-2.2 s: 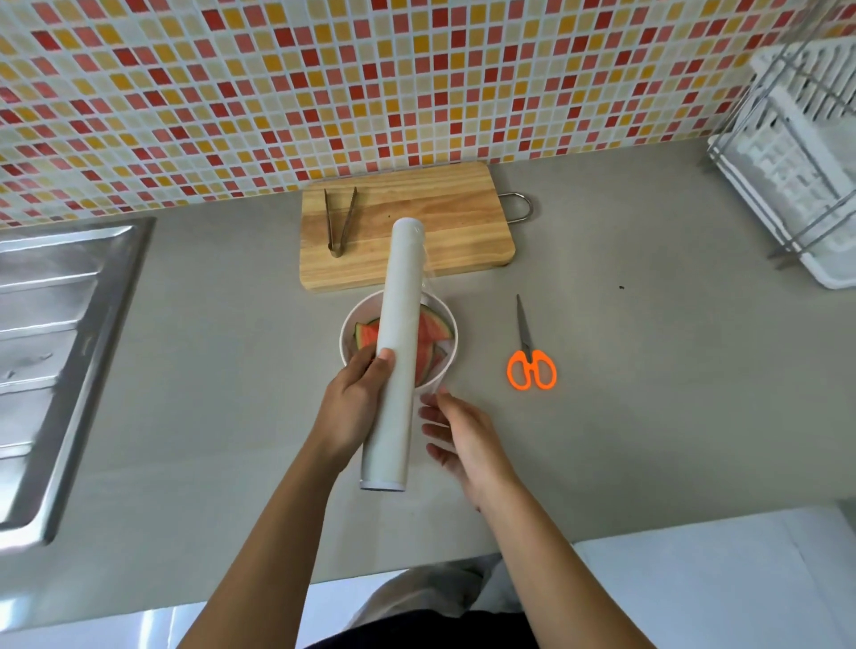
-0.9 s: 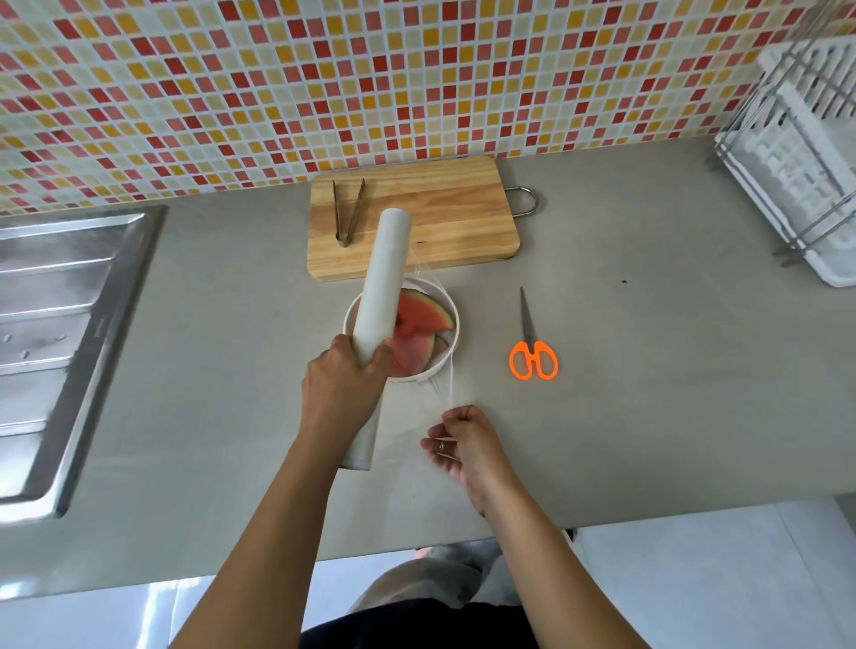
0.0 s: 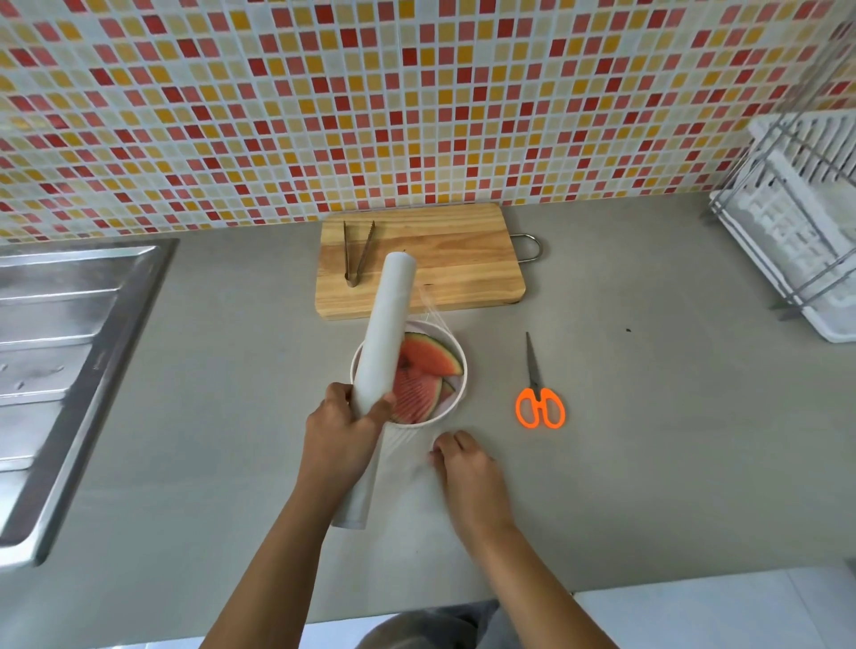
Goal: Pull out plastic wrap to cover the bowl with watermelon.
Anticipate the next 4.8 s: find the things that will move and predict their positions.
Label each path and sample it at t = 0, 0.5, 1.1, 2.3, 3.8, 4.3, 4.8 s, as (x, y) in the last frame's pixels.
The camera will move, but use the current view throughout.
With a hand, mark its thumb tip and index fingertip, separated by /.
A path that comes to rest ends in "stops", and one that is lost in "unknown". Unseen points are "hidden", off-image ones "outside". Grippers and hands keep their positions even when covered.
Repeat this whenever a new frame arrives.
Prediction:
plastic wrap roll: (376, 384) (374, 387) (369, 382) (336, 382) (325, 392) stops
left hand: (385, 391)/(361, 396) (384, 393)/(360, 397) (381, 390)/(354, 400) (354, 378)/(333, 409) (330, 389)/(330, 415) (319, 396)/(315, 411) (320, 395)/(320, 409)
right hand: (435, 443)/(439, 442) (472, 428)/(479, 412) (471, 348)/(447, 335) (460, 345)/(441, 338) (468, 334)/(450, 331) (467, 332)/(447, 331) (456, 283)/(427, 299)

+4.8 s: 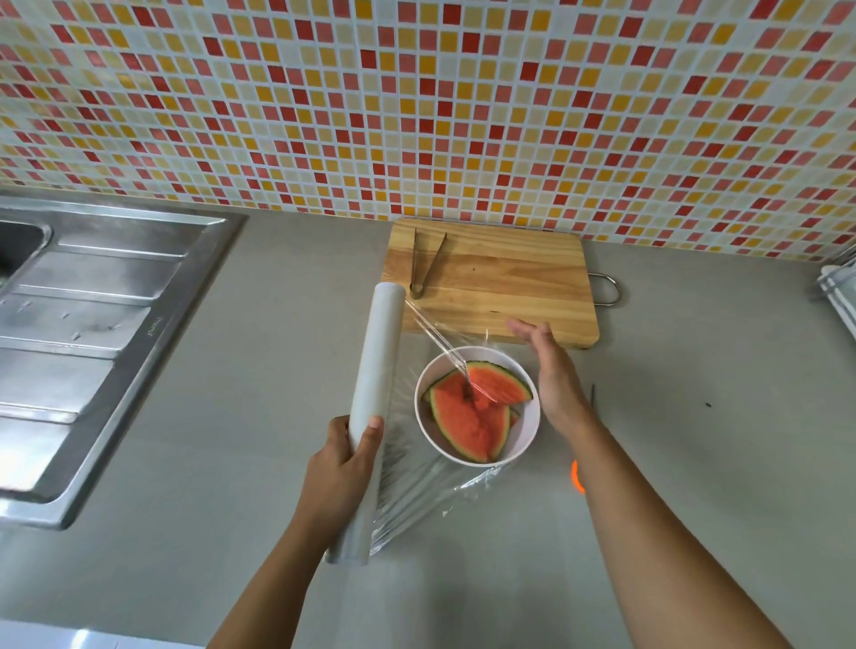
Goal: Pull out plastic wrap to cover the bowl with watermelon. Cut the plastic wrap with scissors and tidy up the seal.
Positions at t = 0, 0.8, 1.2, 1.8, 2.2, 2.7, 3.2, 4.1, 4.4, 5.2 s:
orange-handled scissors: (582, 462) (582, 462) (582, 462) (582, 462) (582, 462) (582, 462) (582, 462) (622, 483) (592, 536) outside
left hand: (372, 416)/(366, 428) (368, 420)/(371, 431) (362, 420)/(369, 426) (365, 424)/(372, 427) (367, 427)/(373, 431) (365, 424)/(369, 426) (368, 423)/(367, 420) (370, 455)/(360, 466) (369, 447)/(366, 460) (363, 465)/(369, 477)
right hand: (537, 323)/(496, 332) (532, 330)/(486, 348) (480, 332)/(473, 358) (487, 333)/(487, 349) (490, 353)/(492, 349) (528, 345)/(516, 353) (530, 331)/(495, 364) (603, 461)/(620, 464) (543, 466)/(550, 430) (374, 648)/(386, 601)

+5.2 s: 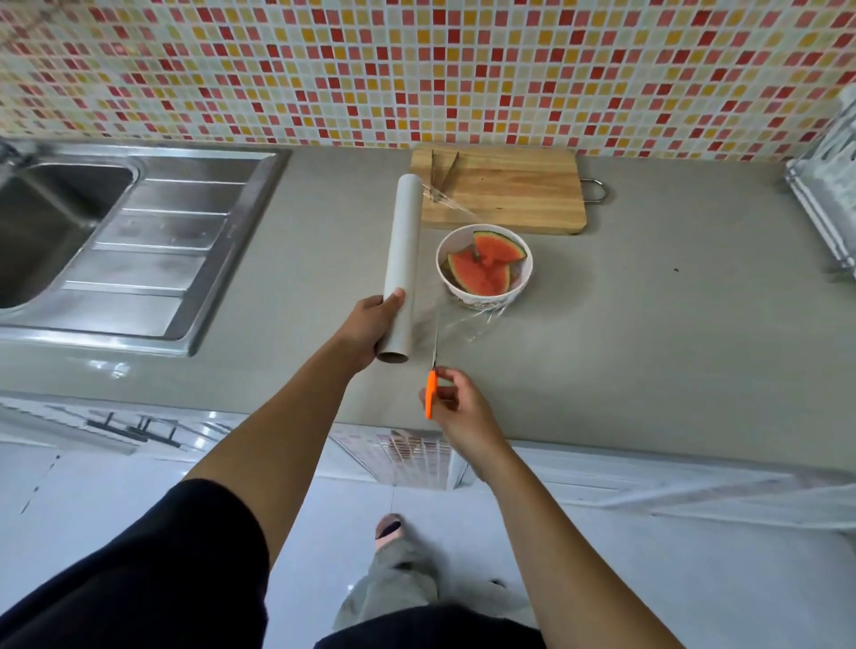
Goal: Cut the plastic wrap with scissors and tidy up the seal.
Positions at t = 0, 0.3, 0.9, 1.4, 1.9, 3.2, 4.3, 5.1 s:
plastic wrap roll: (401, 265) (401, 262) (402, 264) (403, 265) (402, 263) (400, 262) (387, 274) (359, 278)
orange-handled scissors: (433, 372) (409, 406) (403, 388) (408, 378) (407, 355) (412, 293) (413, 262) (405, 231)
left hand: (402, 290)/(406, 308) (399, 285)/(405, 305) (401, 288)/(406, 306) (403, 289)/(406, 304) (400, 289)/(405, 305) (389, 282)/(397, 296) (367, 292)/(375, 296) (334, 297)/(346, 298)
right hand: (417, 392)/(423, 374) (393, 429)/(397, 411) (384, 401)/(395, 402) (387, 392)/(397, 396) (389, 355)/(396, 374) (396, 289)/(401, 306) (399, 256)/(401, 277) (392, 221)/(389, 249)

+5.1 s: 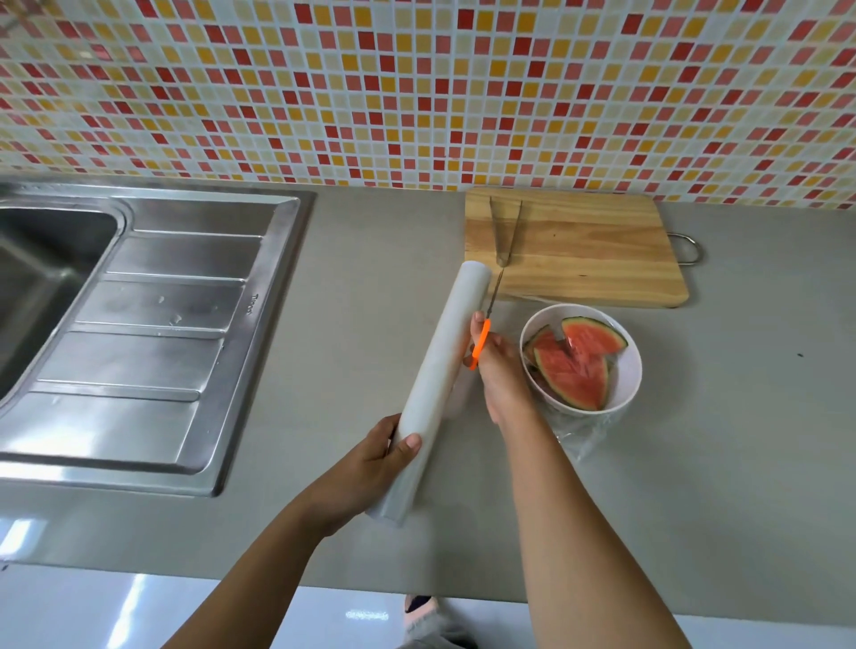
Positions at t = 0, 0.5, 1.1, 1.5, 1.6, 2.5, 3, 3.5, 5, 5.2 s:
plastic wrap roll: (433, 385) (373, 383) (334, 371) (327, 375) stops
orange-handled scissors: (487, 320) (443, 323) (386, 385) stops
white bowl of watermelon slices: (580, 359) (580, 359) (580, 359) (580, 359) (580, 359) (574, 367) (585, 381) (573, 379) stops
left hand: (418, 432)/(423, 419) (359, 420)/(363, 421) (334, 414)/(297, 401) (397, 390)/(377, 366) (452, 391)/(443, 371) (503, 374)/(528, 385) (514, 353)/(545, 380) (500, 337)/(524, 361) (496, 323)/(500, 340) (496, 321)/(499, 339)
right hand: (475, 312)/(468, 344) (422, 329)/(434, 350) (386, 392)/(400, 385) (530, 336)/(522, 327) (598, 302)/(590, 297) (637, 286)/(583, 319) (657, 318)/(594, 362) (654, 336)/(586, 375) (624, 316)/(603, 319) (623, 320)/(601, 321)

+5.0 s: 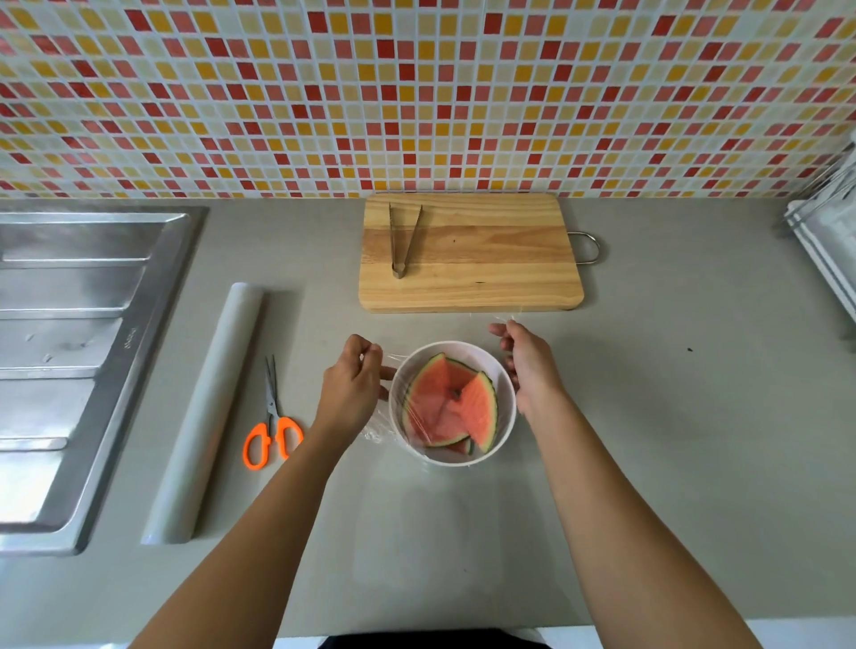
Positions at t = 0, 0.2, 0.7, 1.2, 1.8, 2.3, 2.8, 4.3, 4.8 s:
left hand: (372, 344)/(376, 363) (373, 342)/(375, 361) (375, 352)/(383, 363) (391, 362)/(396, 354) (385, 373)/(390, 404) (335, 379)/(341, 361) (379, 377)/(403, 356) (368, 370)/(395, 360) (403, 338)/(438, 340)
right hand: (509, 325)/(485, 332) (511, 329)/(487, 333) (508, 344)/(486, 343) (514, 350)/(491, 346) (513, 351)/(489, 347) (513, 347)/(489, 346) (515, 353)/(491, 349) (542, 330)/(499, 338) (527, 372)/(492, 355)

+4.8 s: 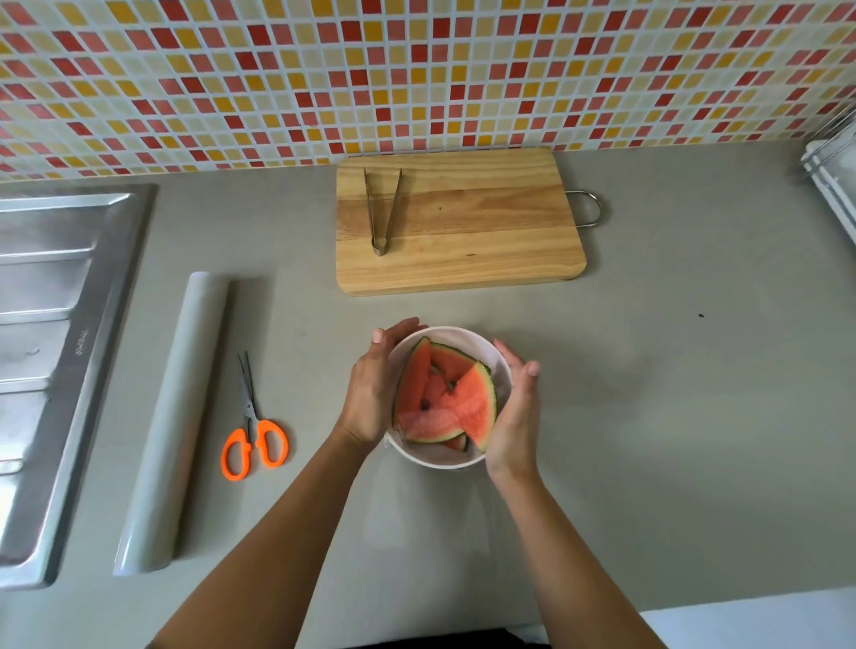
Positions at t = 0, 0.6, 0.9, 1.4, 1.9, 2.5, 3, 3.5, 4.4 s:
left hand: (388, 328)/(429, 325) (337, 328)/(389, 311) (370, 335)/(419, 332) (382, 317)/(428, 313) (374, 325)/(419, 322) (370, 323)/(421, 324) (353, 307)/(398, 315) (327, 367)/(363, 377) (421, 334)/(433, 344)
right hand: (531, 359)/(490, 339) (556, 354)/(520, 327) (537, 347)/(481, 338) (537, 332)/(476, 322) (512, 298)/(448, 338) (514, 299)/(469, 362) (576, 385)/(509, 400) (556, 332)/(540, 321) (465, 329)/(472, 335)

